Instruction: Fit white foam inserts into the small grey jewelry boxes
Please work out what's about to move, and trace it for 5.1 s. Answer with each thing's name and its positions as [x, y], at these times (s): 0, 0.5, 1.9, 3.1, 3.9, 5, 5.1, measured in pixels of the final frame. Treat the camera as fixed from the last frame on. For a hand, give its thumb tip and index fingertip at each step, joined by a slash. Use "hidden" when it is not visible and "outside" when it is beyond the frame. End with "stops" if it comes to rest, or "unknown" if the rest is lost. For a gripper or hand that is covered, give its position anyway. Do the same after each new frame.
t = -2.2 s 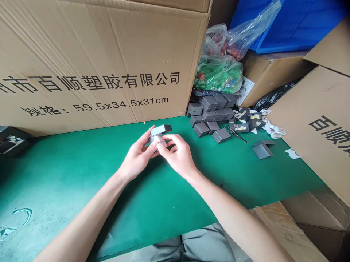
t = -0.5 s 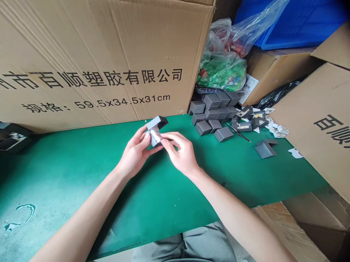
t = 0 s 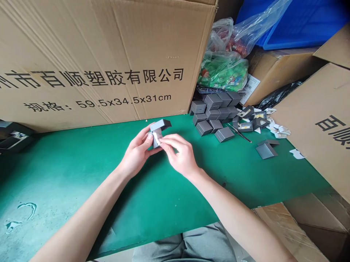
small grey jewelry box: [159, 132] [153, 136] [161, 137] [161, 139] [157, 136] stops
white foam insert with flap: [156, 138] [154, 141] [161, 143] [161, 145] [159, 142] [156, 138] [156, 138]
left hand: [153, 134]/[157, 125] [153, 133]/[157, 128] [161, 136]/[163, 132] [162, 138]/[163, 133] [161, 138]/[162, 137] [159, 135]/[157, 137] [159, 135]/[157, 137]
right hand: [164, 143]/[155, 142] [170, 140]/[162, 137] [163, 137]/[163, 135] [162, 138]/[160, 136] [161, 138]/[160, 136] [271, 123]/[270, 121] [268, 125]/[268, 120]

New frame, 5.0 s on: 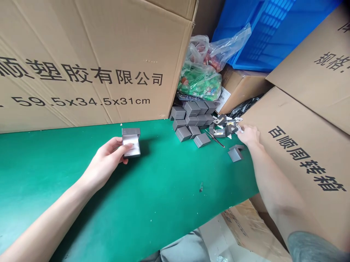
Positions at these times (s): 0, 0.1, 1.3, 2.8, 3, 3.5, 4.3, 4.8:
small grey jewelry box: [131, 142] [131, 142] [134, 143] [121, 148] [117, 145] [125, 142] [141, 150] [142, 152]
white foam insert with flap: [131, 147] [131, 147] [132, 149] [120, 155] [117, 151] [124, 147] [140, 155] [142, 157]
square white foam insert: hidden [239, 131] [236, 125] [157, 141] [153, 141] [149, 143] [142, 145] [143, 145]
left hand: [135, 144]/[133, 146] [135, 143]/[133, 145] [134, 145]/[136, 143] [126, 142]/[125, 140] [119, 139]/[123, 136] [131, 154]/[125, 127] [148, 164]/[140, 135] [148, 165]/[142, 138]
right hand: [240, 132]/[239, 129] [238, 133]/[238, 129] [240, 130]/[237, 125] [153, 145]/[155, 135] [152, 143]/[154, 139] [151, 145]/[152, 136] [149, 149]/[142, 147] [151, 147]/[144, 147]

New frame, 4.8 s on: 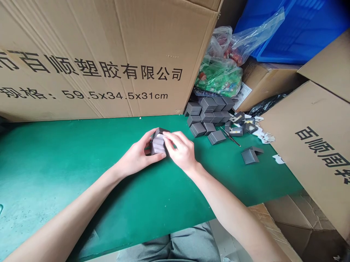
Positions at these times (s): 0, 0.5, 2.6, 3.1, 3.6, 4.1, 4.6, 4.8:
small grey jewelry box: [159, 142] [162, 143] [173, 142] [172, 141] [173, 141] [170, 140] [160, 136] [163, 137]
white foam insert with flap: [158, 147] [161, 149] [169, 146] [168, 145] [169, 146] [166, 144] [162, 142] [163, 144]
square white foam insert: [160, 136] [165, 138] hidden hidden hidden [172, 137] [160, 133] [162, 135]
right hand: [167, 138]/[161, 138] [168, 137]/[167, 130] [174, 134]/[174, 134] [175, 133]/[173, 133] [176, 134]/[174, 133] [175, 134]/[172, 129] [173, 135]/[170, 134] [171, 136]/[168, 138]

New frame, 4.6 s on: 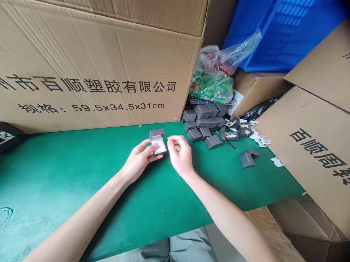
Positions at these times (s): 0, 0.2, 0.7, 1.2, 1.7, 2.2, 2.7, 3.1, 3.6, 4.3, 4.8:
small grey jewelry box: [158, 142] [160, 143] [163, 143] [163, 143] [163, 145] [161, 143] [161, 144] [164, 145] [163, 150] [162, 150] [164, 146]
white foam insert with flap: [160, 148] [161, 149] [164, 149] [164, 150] [165, 152] [163, 151] [164, 152] [166, 152] [165, 155] [165, 156] [166, 151]
small grey jewelry box: [5, 136] [5, 136] [5, 136] [5, 136] [5, 136] [5, 136] [5, 136] [5, 136] [5, 136] [50, 140] [151, 140]
left hand: [157, 144]/[160, 141] [160, 144]/[162, 139] [161, 145]/[162, 136] [162, 147]/[165, 138] [163, 148]/[166, 140] [161, 146]/[164, 143] [162, 147]/[166, 141] [164, 154]/[165, 150] unknown
right hand: [170, 141]/[167, 140] [168, 142]/[165, 144] [168, 142]/[165, 140] [165, 142]/[166, 141] [164, 142]/[165, 142] [164, 142]/[166, 143] [161, 143]/[165, 143] [163, 145]/[166, 143] [162, 148]/[163, 144] [161, 148]/[163, 146] [163, 145]/[166, 143]

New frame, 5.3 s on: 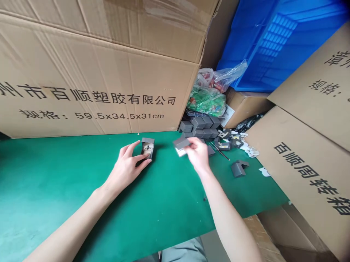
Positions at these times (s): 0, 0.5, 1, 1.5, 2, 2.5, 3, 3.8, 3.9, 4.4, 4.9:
small grey jewelry box: [182, 145] [246, 153] [246, 153] [244, 152] [237, 151] stops
white foam insert with flap: hidden hidden hidden hidden hidden [248, 153] [248, 156] [247, 155] [248, 155] [249, 152] [185, 155]
right hand: [185, 146]/[184, 144] [255, 152]/[251, 153] [254, 158]/[252, 158] [252, 157]/[252, 157] [247, 156]/[246, 155] [244, 152]/[246, 149] [245, 153]/[246, 156] [245, 153]/[245, 149] [244, 153]/[244, 151] [249, 152]/[253, 154] [185, 154]/[187, 154]

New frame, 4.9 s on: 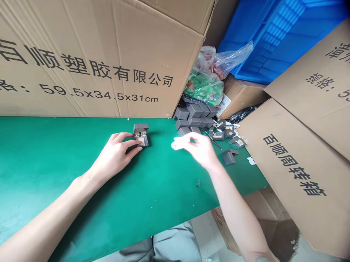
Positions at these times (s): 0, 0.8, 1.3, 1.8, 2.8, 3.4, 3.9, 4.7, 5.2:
small grey jewelry box: [141, 135] [137, 128] [134, 139] [140, 150] [133, 140] [137, 144] [142, 140] [149, 148] [149, 149]
white foam insert with flap: [179, 143] [155, 141] [155, 141] [155, 145] [151, 141] [154, 147] [154, 144] [145, 152] [144, 152]
left hand: [141, 148]/[141, 143] [141, 137]/[142, 142] [142, 143]/[134, 135] [146, 151]/[150, 142] [142, 141]/[139, 148] [145, 144]/[146, 145] [147, 148]/[147, 138] [153, 154]/[156, 145] [152, 153]/[155, 146]
right hand: [181, 142]/[181, 143] [161, 139]/[157, 134] [159, 139]/[155, 132] [154, 147]/[149, 139] [154, 145]/[153, 147] [157, 143]/[155, 138] [161, 144]/[157, 139] [150, 153]/[143, 151] [150, 154]/[142, 154]

